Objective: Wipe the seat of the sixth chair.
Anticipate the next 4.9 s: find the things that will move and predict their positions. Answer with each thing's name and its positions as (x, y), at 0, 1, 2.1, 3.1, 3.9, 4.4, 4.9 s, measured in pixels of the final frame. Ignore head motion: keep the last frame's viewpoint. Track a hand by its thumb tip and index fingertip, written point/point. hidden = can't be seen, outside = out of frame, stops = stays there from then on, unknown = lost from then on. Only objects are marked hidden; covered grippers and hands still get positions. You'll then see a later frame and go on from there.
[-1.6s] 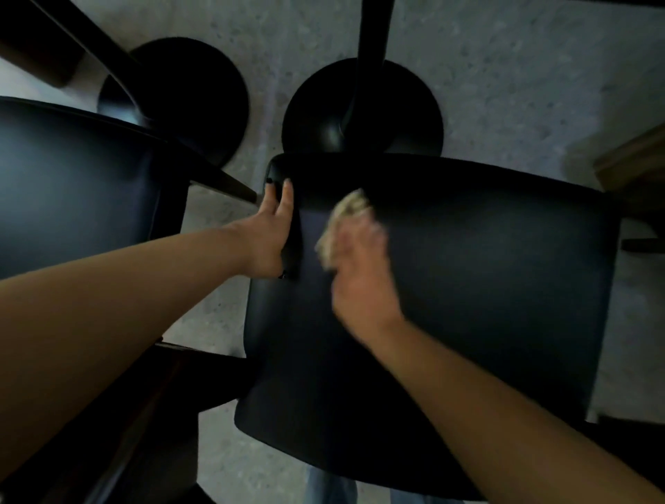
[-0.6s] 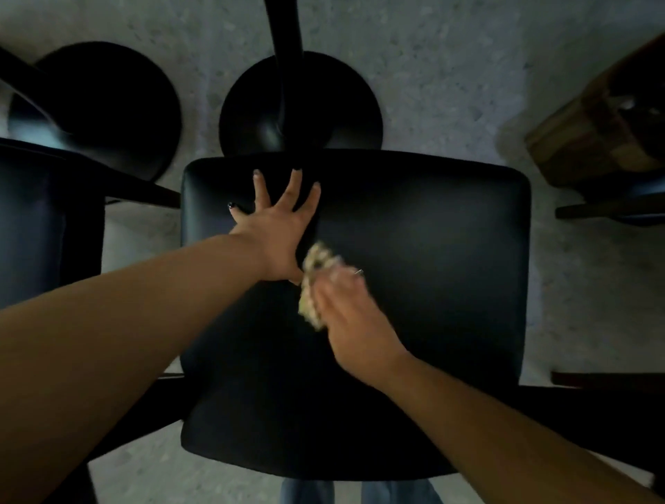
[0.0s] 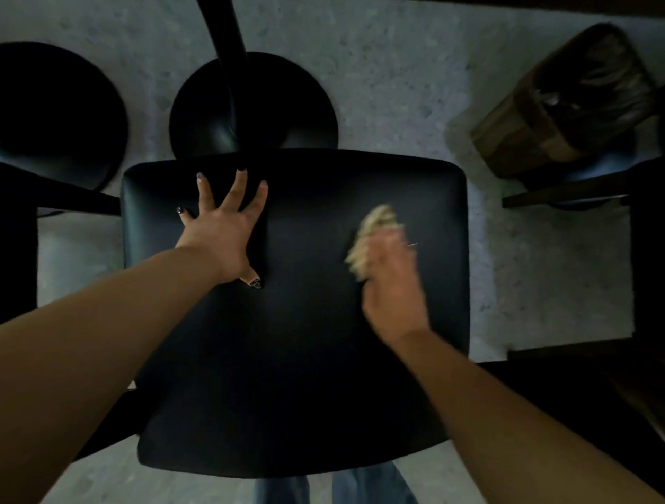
beige checkered cloth: (372, 239) (363, 211) (279, 247) (271, 381) (336, 179) (335, 179) (374, 367)
left hand: (259, 284)/(262, 181) (257, 280)/(244, 174) (122, 291)/(179, 230) (198, 314)/(203, 240) (325, 374)/(239, 313) stops
right hand: (380, 278)/(377, 238) (366, 249)/(364, 216) (302, 271)/(279, 246) (300, 371)/(276, 367) (357, 214)/(344, 173) (356, 219)/(337, 172) (397, 348)/(367, 364)

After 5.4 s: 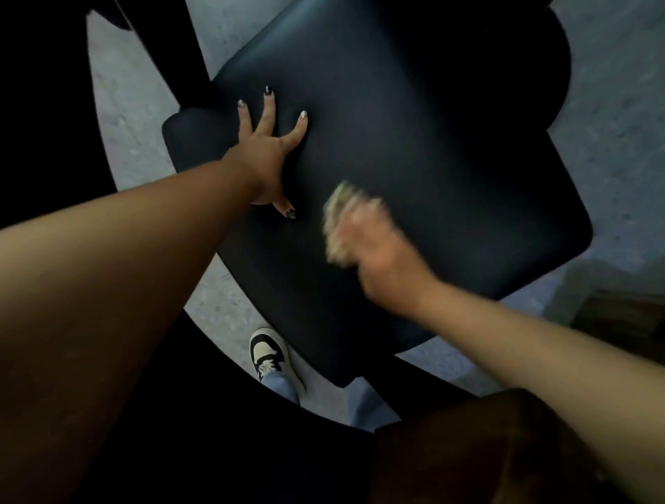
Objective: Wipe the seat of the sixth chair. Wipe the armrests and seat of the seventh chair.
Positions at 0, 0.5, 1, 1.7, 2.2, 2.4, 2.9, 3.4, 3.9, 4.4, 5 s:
beige checkered cloth: (342, 221) (439, 205) (545, 128) (329, 198) (306, 264) (516, 85) (472, 186) (418, 137) (389, 156) (313, 169) hidden
left hand: (292, 221)/(305, 114) (291, 222)/(306, 116) (290, 221)/(305, 116) (292, 219)/(304, 114) (292, 217)/(305, 113) (290, 217)/(305, 110) (289, 220)/(304, 114) (291, 218)/(304, 112) (293, 217)/(304, 112) (248, 30)/outside unknown
right hand: (366, 246)/(351, 218) (440, 255)/(437, 209) (529, 163)/(553, 130) (353, 208)/(332, 192) (329, 262)/(311, 252) (505, 130)/(505, 94) (492, 213)/(469, 185) (443, 160)/(423, 138) (405, 192)/(384, 153) unknown

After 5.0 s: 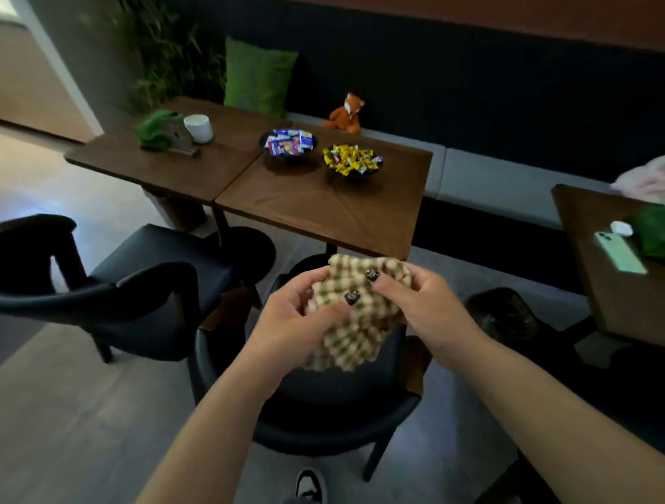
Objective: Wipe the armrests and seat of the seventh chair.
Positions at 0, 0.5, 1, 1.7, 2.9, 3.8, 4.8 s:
beige checkered cloth: (353, 312) (252, 348) outside outside outside (96, 250) (162, 267)
left hand: (350, 298)/(344, 270) (213, 276)/(222, 264) outside outside outside (78, 233)/(88, 237) (89, 271)/(95, 278)
right hand: (370, 275)/(364, 271) (298, 318)/(282, 295) outside (1, 117)/(42, 129) outside (77, 267)/(84, 268) (154, 267)/(183, 259)

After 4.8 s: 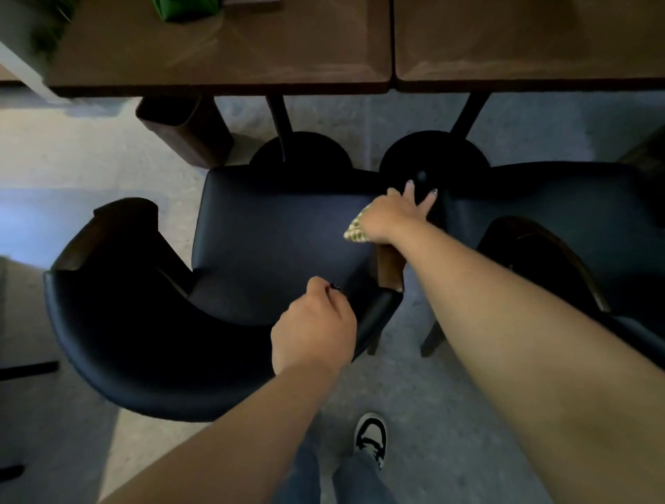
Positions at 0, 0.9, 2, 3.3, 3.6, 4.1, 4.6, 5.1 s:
beige checkered cloth: (359, 227) (361, 225) (402, 236) (411, 251) (367, 238) (420, 224) (381, 276) (365, 280)
left hand: (331, 284)/(333, 289) (333, 288)/(337, 299) (336, 293)/(338, 299) (335, 292)/(339, 302) (335, 292)/(340, 302) (338, 292)/(341, 303) (338, 293)/(341, 303) (327, 281)/(336, 285)
right hand: (357, 232)/(379, 203) (370, 213)/(372, 219) (400, 243)/(378, 243) (402, 260)/(388, 248) (374, 244)/(384, 215) (408, 228)/(396, 227) (394, 271)/(375, 252) (374, 272)/(370, 272)

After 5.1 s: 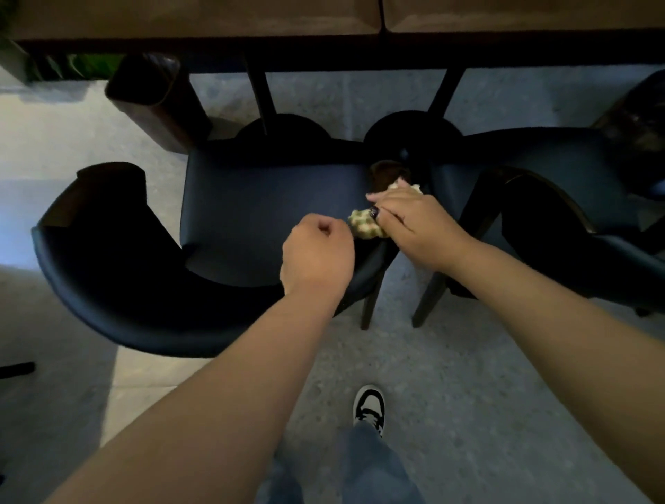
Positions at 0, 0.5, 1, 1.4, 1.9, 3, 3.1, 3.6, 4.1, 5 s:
beige checkered cloth: (369, 221) (291, 279) (347, 243) (165, 324) (118, 267) (286, 304) (246, 286) (325, 267) (321, 170) (315, 262)
left hand: (334, 219)/(343, 224) (148, 285)/(169, 282) (165, 270)/(164, 278) (78, 213)/(79, 184) (29, 207)/(62, 202) (63, 227)/(43, 208) (81, 252)/(25, 226) (80, 264)/(20, 244) (81, 261)/(20, 239) (79, 257)/(16, 239)
right hand: (378, 209)/(373, 215) (293, 269)/(309, 281) (354, 233)/(373, 228) (140, 315)/(158, 314) (35, 248)/(40, 221) (273, 315)/(269, 300) (253, 295)/(253, 276) (335, 268)/(338, 269) (334, 178)/(316, 161) (319, 251)/(311, 265)

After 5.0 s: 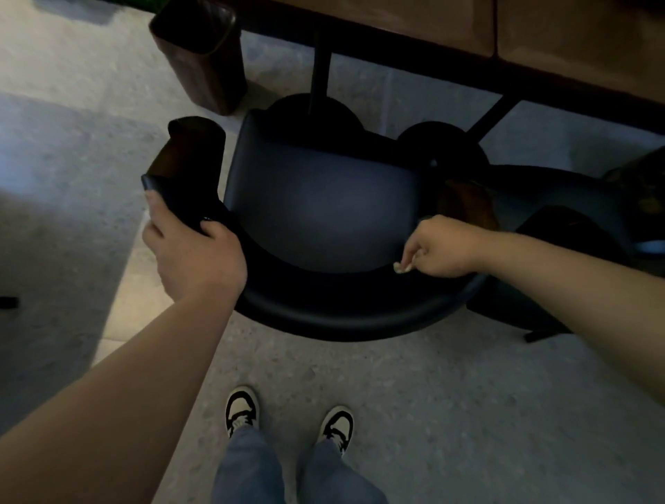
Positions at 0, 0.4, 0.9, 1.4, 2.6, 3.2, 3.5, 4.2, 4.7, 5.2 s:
beige checkered cloth: (405, 264) (369, 237) (381, 272) (374, 282) (321, 265) (305, 275) (304, 256) (244, 248) (255, 230) (227, 219)
left hand: (201, 217)/(142, 186) (202, 215)/(144, 184) (202, 217)/(145, 185) (202, 216)/(144, 185) (202, 217)/(144, 184) (201, 217)/(145, 184) (200, 219)/(144, 185) (149, 175)/(137, 169) (149, 157)/(166, 172) (158, 155)/(173, 164)
right hand: (414, 255)/(399, 266) (376, 238)/(367, 242) (385, 278)/(353, 283) (383, 288)/(353, 282) (320, 262)/(325, 265) (298, 299)/(278, 305) (289, 236)/(291, 257) (253, 265)/(226, 276) (255, 231)/(257, 240) (228, 228)/(206, 212)

